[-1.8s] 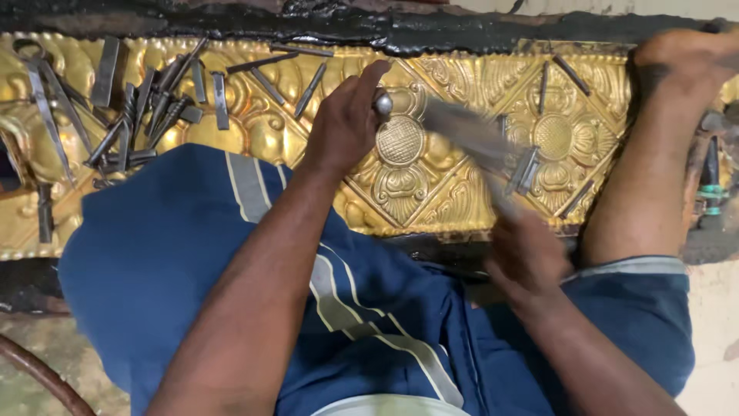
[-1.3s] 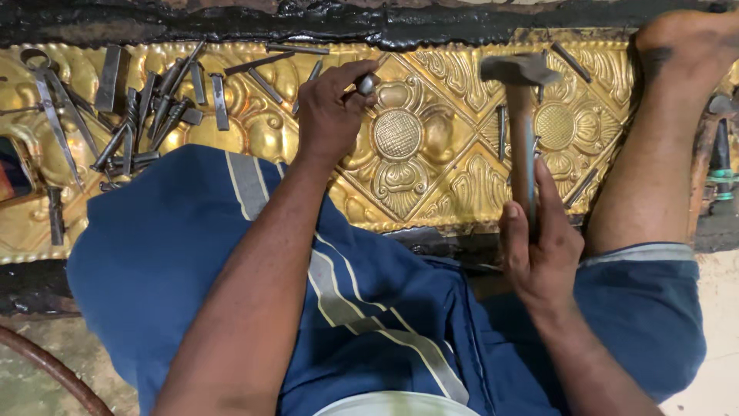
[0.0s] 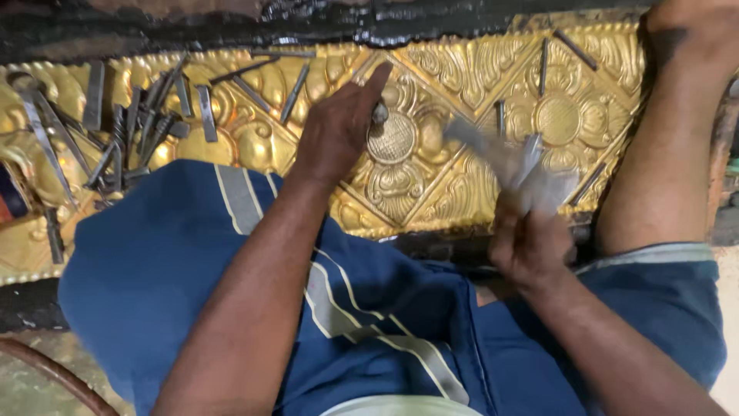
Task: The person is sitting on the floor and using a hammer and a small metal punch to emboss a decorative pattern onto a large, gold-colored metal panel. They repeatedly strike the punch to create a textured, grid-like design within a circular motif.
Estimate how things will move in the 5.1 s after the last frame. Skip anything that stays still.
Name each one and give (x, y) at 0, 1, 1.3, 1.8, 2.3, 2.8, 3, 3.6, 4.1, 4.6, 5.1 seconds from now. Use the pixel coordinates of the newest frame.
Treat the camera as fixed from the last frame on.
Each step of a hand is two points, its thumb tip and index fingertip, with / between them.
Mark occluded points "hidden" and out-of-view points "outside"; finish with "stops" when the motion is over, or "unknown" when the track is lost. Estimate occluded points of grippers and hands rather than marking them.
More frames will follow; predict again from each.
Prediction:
wooden-handled hammer: (520, 179) (491, 205) (485, 207) (499, 178) (473, 111) (513, 100) (531, 96) (501, 119) (480, 136) (506, 174) (541, 133)
thick steel punch with domed head: (379, 114) (341, 69) (378, 54) (400, 78) (399, 83) (403, 83) (403, 77) (403, 93) (399, 104) (404, 110) (400, 52)
left hand: (366, 113)/(384, 70) (356, 73)/(351, 63) (389, 68)/(386, 43) (404, 86)/(410, 63) (389, 87)/(402, 50) (392, 86)/(405, 50) (393, 87)/(405, 51) (389, 94)/(406, 59) (391, 95)/(411, 61) (395, 111)/(414, 74) (392, 77)/(407, 41)
right hand: (473, 193)/(474, 157) (492, 227)/(473, 220) (486, 229)/(466, 223) (491, 215)/(499, 183) (502, 170)/(498, 131) (499, 172)/(505, 150) (540, 166)/(548, 151) (532, 183)/(541, 154) (499, 186)/(507, 156) (499, 203)/(512, 171) (528, 195)/(546, 170)

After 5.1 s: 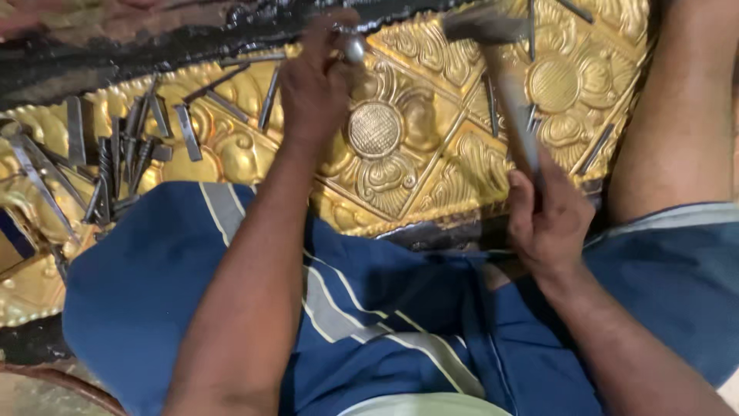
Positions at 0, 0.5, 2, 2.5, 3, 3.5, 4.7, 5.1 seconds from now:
wooden-handled hammer: (514, 116) (523, 95) (467, 123) (513, 110) (427, 184) (401, 244) (399, 242) (415, 221)
thick steel punch with domed head: (352, 50) (380, 67) (387, 67) outside (286, 15) (216, 159) (173, 184) (173, 184)
slim steel punch: (492, 109) (492, 109) (492, 109) (492, 109) (492, 109) (492, 109) (300, 76) (306, 78)
left hand: (351, 77)/(356, 37) (374, 77)/(377, 36) (374, 83)/(385, 28) (313, 16)/outside (294, 26)/(278, 12) (231, 168)/(219, 146) (267, 89)/(262, 89) (302, 93)/(295, 93)
right hand: (510, 185)/(526, 155) (539, 173)/(562, 127) (481, 180)/(494, 143) (514, 171)/(528, 131) (449, 234)/(442, 190) (458, 206)/(467, 204) (401, 276)/(421, 252) (435, 277)/(443, 255)

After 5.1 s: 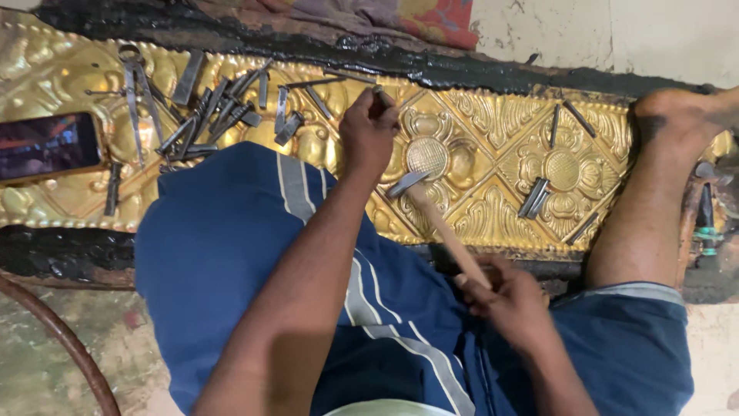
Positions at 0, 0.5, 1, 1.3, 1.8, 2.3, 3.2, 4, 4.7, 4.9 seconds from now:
wooden-handled hammer: (445, 233) (487, 178) (470, 184) (478, 182) (467, 175) (463, 177) (465, 176) (514, 145) (478, 155) (465, 157)
slim steel punch: (376, 99) (407, 128) (411, 130) (416, 129) (411, 128) (411, 132) (414, 130) (409, 117) (413, 125) (408, 130)
left hand: (399, 104)/(394, 103) (409, 129)/(414, 122) (409, 129)/(413, 121) (405, 131)/(414, 123) (409, 128)/(413, 119) (408, 130)/(413, 125) (404, 137)/(409, 120) (408, 123)/(414, 118) (410, 126)/(414, 128) (408, 131)/(415, 125)
right hand: (463, 277)/(468, 263) (492, 232)/(511, 204) (478, 233)/(489, 198) (479, 232)/(489, 197) (480, 233)/(487, 196) (479, 237)/(485, 198) (477, 231)/(486, 197) (505, 206)/(534, 160) (487, 219)/(488, 173) (486, 221)/(490, 174)

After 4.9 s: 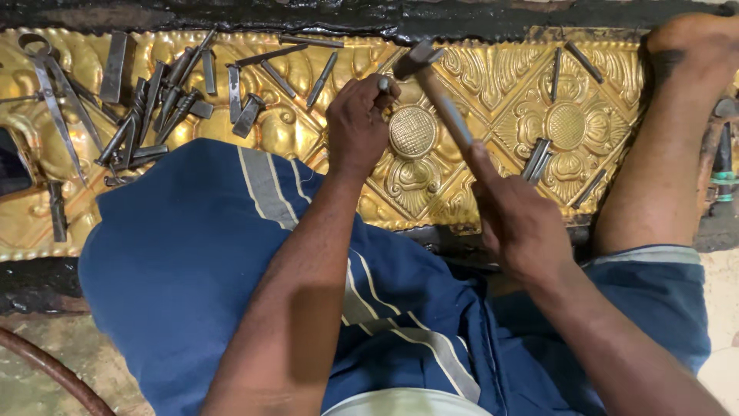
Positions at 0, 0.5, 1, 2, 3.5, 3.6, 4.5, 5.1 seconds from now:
wooden-handled hammer: (453, 121) (442, 127) (439, 130) (472, 116) (431, 85) (444, 71) (420, 86) (430, 74)
slim steel punch: (383, 88) (379, 91) (378, 90) (350, 60) (371, 71) (372, 70) (367, 68) (369, 62)
left hand: (382, 92)/(390, 85) (379, 91)/(382, 88) (382, 88)/(386, 82) (365, 60)/(371, 64) (380, 79)/(383, 76) (380, 79)/(381, 76) (379, 76)/(378, 72) (379, 69)/(375, 78)
right hand: (479, 199)/(483, 146) (474, 201)/(473, 152) (470, 201)/(469, 151) (481, 193)/(499, 138) (467, 168)/(461, 100) (469, 164)/(466, 98) (458, 170)/(452, 104) (455, 173)/(451, 109)

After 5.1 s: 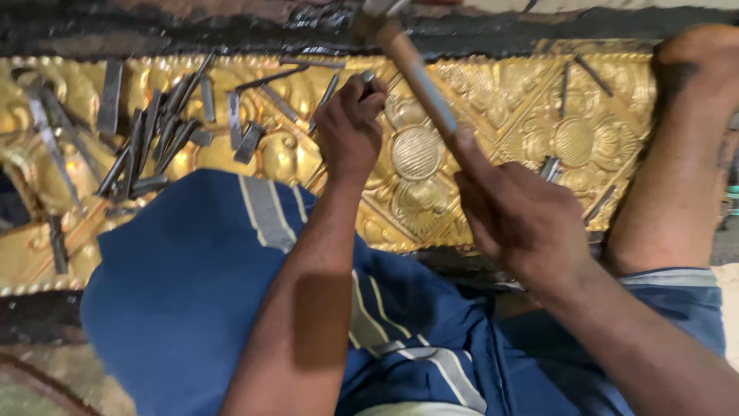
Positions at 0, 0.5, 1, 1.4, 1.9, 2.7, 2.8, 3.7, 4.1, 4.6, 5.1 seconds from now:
wooden-handled hammer: (430, 98) (437, 100) (442, 93) (462, 109) (461, 96) (418, 105) (437, 91) (433, 95) (425, 92) (433, 92) (545, 161)
slim steel punch: (367, 81) (370, 79) (369, 74) (353, 63) (374, 68) (371, 73) (371, 68) (373, 73) (364, 76) (360, 80) (358, 59)
left hand: (377, 87)/(373, 97) (380, 86)/(374, 93) (378, 78)/(371, 90) (369, 71)/(366, 69) (372, 83)/(381, 74) (375, 78)/(379, 67) (384, 76)/(377, 77) (376, 81)/(372, 86) (380, 85)/(373, 87) (371, 89)/(367, 90) (377, 70)/(372, 55)
right hand: (457, 194)/(452, 134) (455, 186)/(451, 133) (453, 173)/(449, 125) (478, 181)/(497, 132) (472, 167)/(486, 108) (455, 173)/(447, 119) (455, 168)/(456, 116) (459, 171)/(459, 119) (457, 177)/(452, 121) (460, 180)/(458, 125) (529, 217)/(556, 176)

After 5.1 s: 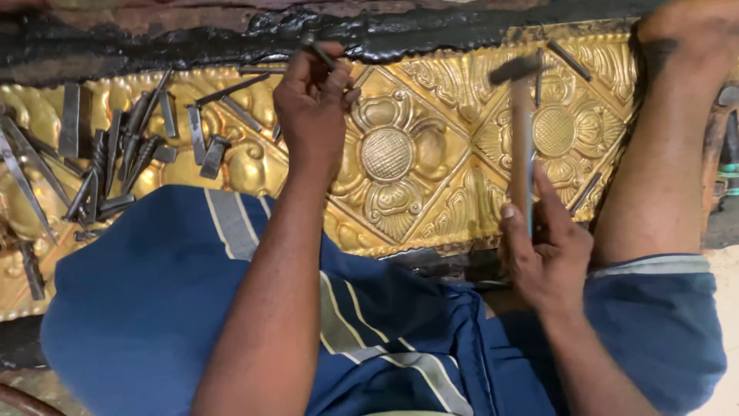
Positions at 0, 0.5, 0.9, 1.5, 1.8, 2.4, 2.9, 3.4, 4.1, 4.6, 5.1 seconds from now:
wooden-handled hammer: (522, 150) (510, 139) (511, 133) (511, 133) (483, 130) (482, 136) (485, 135) (542, 143) (463, 135) (436, 132) (456, 132)
slim steel punch: (324, 58) (422, 87) (419, 84) (420, 80) (418, 82) (411, 93) (410, 93) (370, 71) (404, 87) (398, 93) (407, 91)
left hand: (345, 68)/(339, 53) (422, 95)/(424, 79) (411, 90)/(412, 76) (407, 92)/(414, 76) (405, 99)/(414, 81) (405, 97)/(415, 86) (406, 96)/(415, 90) (383, 86)/(375, 78) (397, 96)/(394, 88) (397, 99)/(394, 99) (396, 103)/(400, 94)
right hand: (508, 209)/(535, 165) (503, 202)/(532, 165) (491, 200)/(516, 166) (494, 198)/(513, 164) (493, 200)/(513, 165) (493, 201)/(513, 164) (497, 200)/(515, 163) (514, 200)/(557, 159) (467, 190)/(482, 154) (464, 194)/(470, 157) (473, 192)/(485, 160)

